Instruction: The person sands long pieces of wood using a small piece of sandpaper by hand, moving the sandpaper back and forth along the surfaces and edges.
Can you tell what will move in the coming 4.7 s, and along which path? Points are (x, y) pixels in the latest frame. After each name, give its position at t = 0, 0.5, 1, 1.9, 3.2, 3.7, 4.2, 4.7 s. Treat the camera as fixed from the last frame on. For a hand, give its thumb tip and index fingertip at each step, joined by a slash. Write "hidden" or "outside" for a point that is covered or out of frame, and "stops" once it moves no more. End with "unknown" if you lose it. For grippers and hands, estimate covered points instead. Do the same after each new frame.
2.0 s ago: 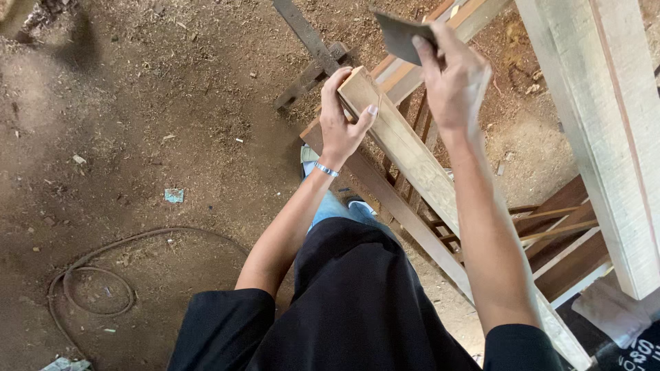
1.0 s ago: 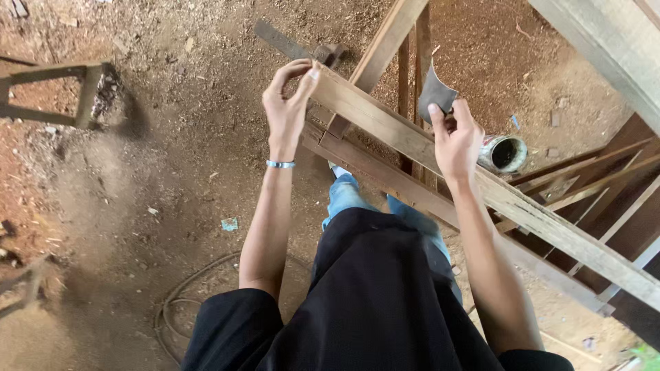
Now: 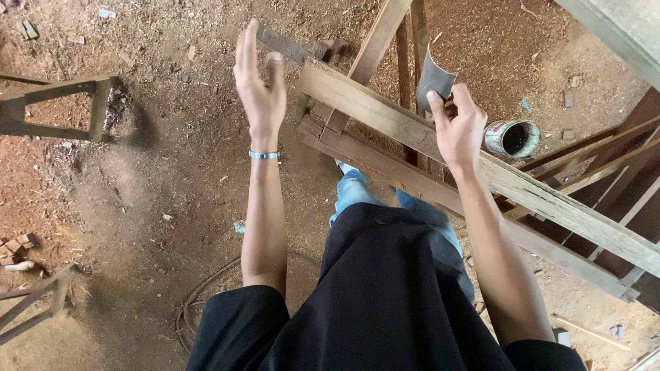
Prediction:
small dark sandpaper piece: (434, 80) (438, 79) (443, 80) (392, 174) (335, 222) (235, 158) (241, 149) (292, 159)
left hand: (276, 55)/(253, 30) (299, 45)/(301, 33) (333, 84)/(289, 42) (381, 173)/(387, 153) (331, 227)/(346, 214) (257, 171)/(255, 151) (264, 166)/(262, 145) (322, 177)/(323, 161)
right hand: (431, 93)/(442, 105) (434, 91)/(449, 102) (439, 92)/(447, 100) (415, 195)/(414, 173) (396, 263)/(410, 237) (375, 213)/(385, 192) (373, 212)/(381, 196) (361, 218)/(383, 190)

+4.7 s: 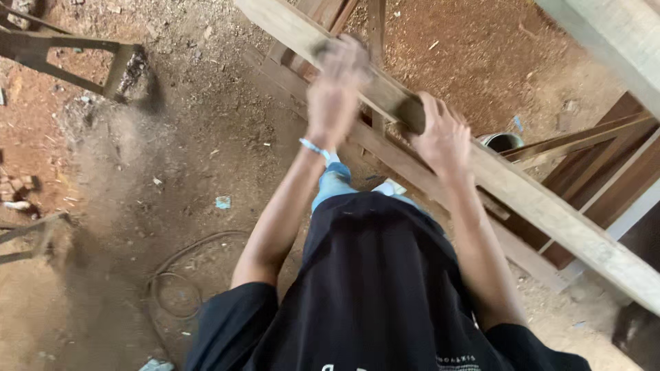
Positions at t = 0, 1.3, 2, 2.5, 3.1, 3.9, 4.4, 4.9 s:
small dark sandpaper piece: (340, 56) (389, 91) (359, 116) (258, 38) (229, 21) (312, 71) (371, 98) (402, 101)
left hand: (364, 84)/(369, 59) (398, 108)/(402, 84) (382, 143)/(379, 105) (273, 59)/(280, 42) (243, 33)/(244, 8) (304, 90)/(320, 72) (362, 107)/(386, 92) (392, 123)/(410, 102)
right hand: (396, 128)/(421, 96) (416, 132)/(439, 102) (399, 160)/(422, 132) (447, 120)/(443, 124) (450, 116)/(447, 127) (461, 116)/(455, 129) (448, 116)/(448, 137) (444, 108)/(448, 118)

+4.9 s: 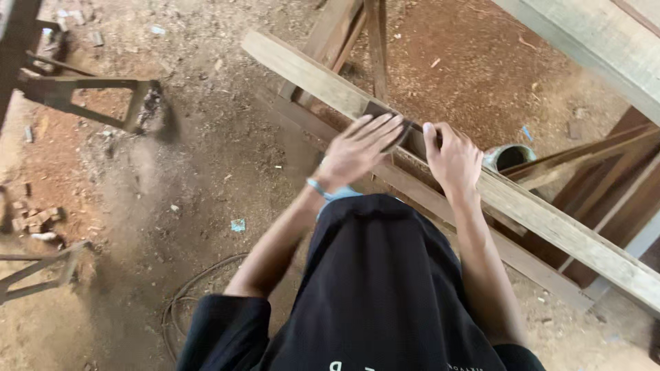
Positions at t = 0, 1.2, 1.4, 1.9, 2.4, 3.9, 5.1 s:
small dark sandpaper piece: (387, 124) (261, 72) (284, 67) (254, 55) (242, 49) (330, 74) (361, 120)
left hand: (380, 145)/(394, 125) (282, 89)/(277, 67) (298, 76)/(288, 52) (268, 59)/(275, 54) (258, 61)/(248, 45) (324, 79)/(335, 61) (357, 142)/(366, 122)
right hand: (427, 127)/(433, 134) (428, 141)/(430, 142) (428, 140)/(431, 141) (431, 141)/(431, 142) (430, 137)/(431, 140) (438, 127)/(439, 132) (423, 126)/(427, 130)

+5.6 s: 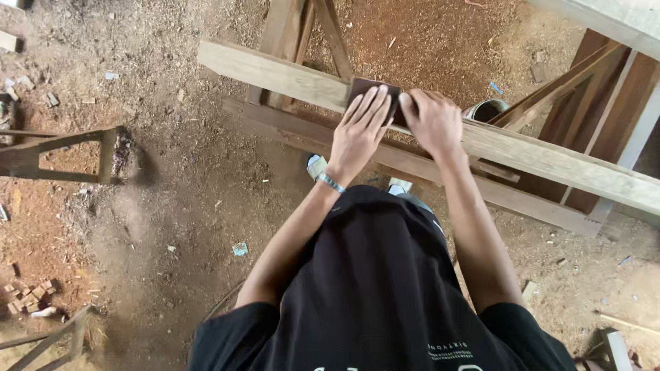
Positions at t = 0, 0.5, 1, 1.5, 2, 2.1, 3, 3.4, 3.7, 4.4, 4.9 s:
small dark sandpaper piece: (374, 101) (353, 133) (348, 119) (322, 104) (327, 90) (331, 98) (345, 105) (346, 107) (332, 101) (320, 103) (326, 107)
left hand: (387, 119)/(388, 95) (372, 147)/(366, 117) (286, 101)/(267, 71) (302, 42)/(307, 42) (298, 53)/(297, 60) (298, 50)/(297, 57) (302, 57)/(300, 68) (297, 54)/(294, 65) (299, 55)/(292, 75) (303, 55)/(295, 68) (299, 53)/(293, 67)
right hand: (404, 98)/(412, 102) (343, 102)/(345, 77) (333, 143)/(337, 86) (304, 91)/(324, 64) (304, 81)/(322, 52) (310, 96)/(320, 69) (325, 100)/(333, 82) (325, 111)/(337, 83) (314, 92)/(328, 69) (295, 110)/(300, 87) (302, 117)/(309, 92)

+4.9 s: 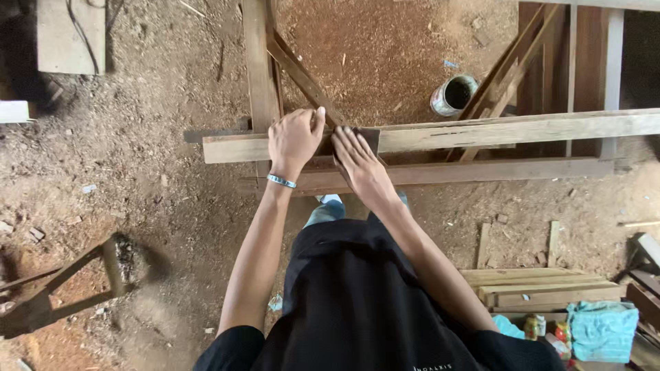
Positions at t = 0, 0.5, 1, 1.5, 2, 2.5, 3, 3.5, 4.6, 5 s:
small dark sandpaper piece: (359, 144) (355, 150) (368, 151) (373, 150) (380, 148) (383, 138) (374, 147) (372, 138) (394, 140) (453, 119)
left hand: (321, 110)/(313, 123) (317, 111)/(311, 123) (320, 111)/(313, 125) (319, 111)/(313, 121) (321, 114)/(314, 128) (321, 114)/(315, 124) (324, 111)/(318, 124) (323, 110)/(318, 117) (415, 151)/(400, 126) (468, 127)/(466, 108)
right hand: (341, 162)/(339, 139) (343, 171)/(336, 147) (360, 167)/(352, 146) (373, 166)/(360, 146) (365, 167)/(365, 146) (367, 156)/(365, 137) (357, 167)/(356, 144) (352, 155)/(351, 132) (531, 89)/(524, 84) (510, 93)/(515, 111)

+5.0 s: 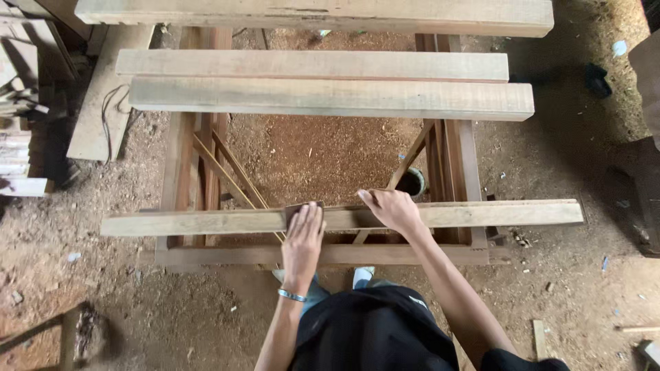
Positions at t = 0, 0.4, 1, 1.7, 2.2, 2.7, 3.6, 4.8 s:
small dark sandpaper piece: (304, 216) (308, 212) (338, 216) (327, 227) (319, 219) (317, 225) (302, 221) (244, 202)
left hand: (319, 223)/(316, 208) (328, 213)/(323, 198) (353, 222)/(349, 207) (336, 239)/(344, 220) (333, 231)/(338, 211) (333, 229)/(331, 210) (317, 235)/(320, 217) (260, 213)/(260, 195)
right hand: (362, 195)/(378, 209) (363, 199)/(369, 198) (359, 198)/(373, 209) (358, 195)/(370, 204) (363, 192)/(370, 196) (357, 202)/(366, 207) (361, 196)/(366, 200) (348, 183)/(358, 182)

